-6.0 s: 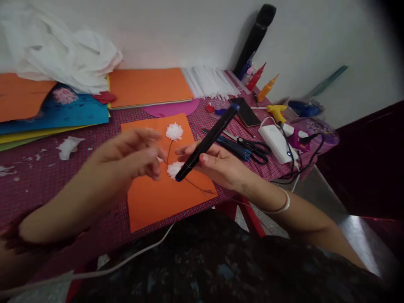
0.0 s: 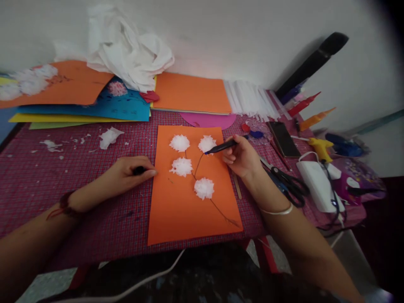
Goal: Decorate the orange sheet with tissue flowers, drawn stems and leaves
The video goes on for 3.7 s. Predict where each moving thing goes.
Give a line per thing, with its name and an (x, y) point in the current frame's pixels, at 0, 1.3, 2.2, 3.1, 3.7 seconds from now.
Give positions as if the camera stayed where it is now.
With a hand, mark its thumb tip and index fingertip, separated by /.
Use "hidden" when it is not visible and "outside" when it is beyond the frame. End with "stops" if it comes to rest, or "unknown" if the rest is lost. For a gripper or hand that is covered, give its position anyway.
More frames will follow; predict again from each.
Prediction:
black brush pen with blue end: (223, 146) (215, 147) (219, 150) (217, 152) (212, 151)
black pen cap: (138, 171) (134, 179) stops
right hand: (231, 132)/(229, 143) (218, 143)/(216, 145) (221, 144)/(222, 148) (217, 145)/(218, 150) (213, 150)/(213, 149)

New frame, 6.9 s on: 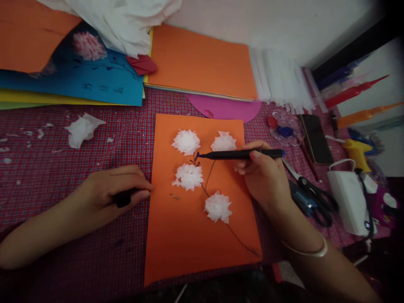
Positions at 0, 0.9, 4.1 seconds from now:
black brush pen with blue end: (241, 154) (268, 142) (311, 175)
right hand: (247, 150)/(244, 150) (288, 145)/(274, 142) (309, 165)/(298, 163)

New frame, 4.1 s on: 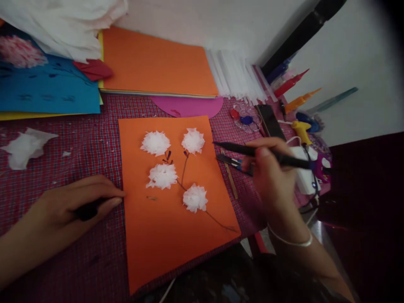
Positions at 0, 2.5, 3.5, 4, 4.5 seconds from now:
black brush pen with blue end: (260, 153) (273, 143) (223, 177) (288, 124) (271, 121)
right hand: (257, 146)/(250, 146) (271, 134)/(260, 137) (213, 175)/(210, 171) (281, 117)/(284, 120) (264, 118)/(271, 119)

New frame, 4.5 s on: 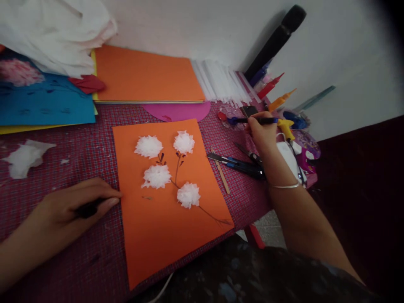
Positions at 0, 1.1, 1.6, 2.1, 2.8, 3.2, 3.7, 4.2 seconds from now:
black brush pen with blue end: (254, 120) (204, 151) (266, 120) (259, 120) (209, 165) (207, 165) (259, 132) (257, 123)
right hand: (247, 118)/(253, 118) (200, 147)/(200, 150) (263, 113)/(264, 115) (254, 119)/(259, 117) (206, 166)/(202, 162) (203, 166)/(201, 162) (260, 126)/(255, 126) (254, 117)/(256, 118)

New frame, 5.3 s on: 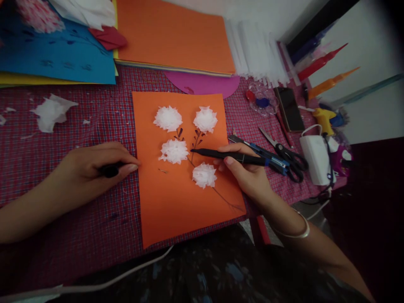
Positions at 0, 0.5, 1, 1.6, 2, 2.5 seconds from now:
black brush pen with blue end: (230, 157) (293, 126) (295, 106) (243, 162) (237, 161) (241, 164)
right hand: (224, 157)/(220, 151) (292, 122)/(286, 119) (287, 100)/(290, 99) (236, 163)/(231, 155) (231, 162)/(228, 155) (236, 162)/(231, 156)

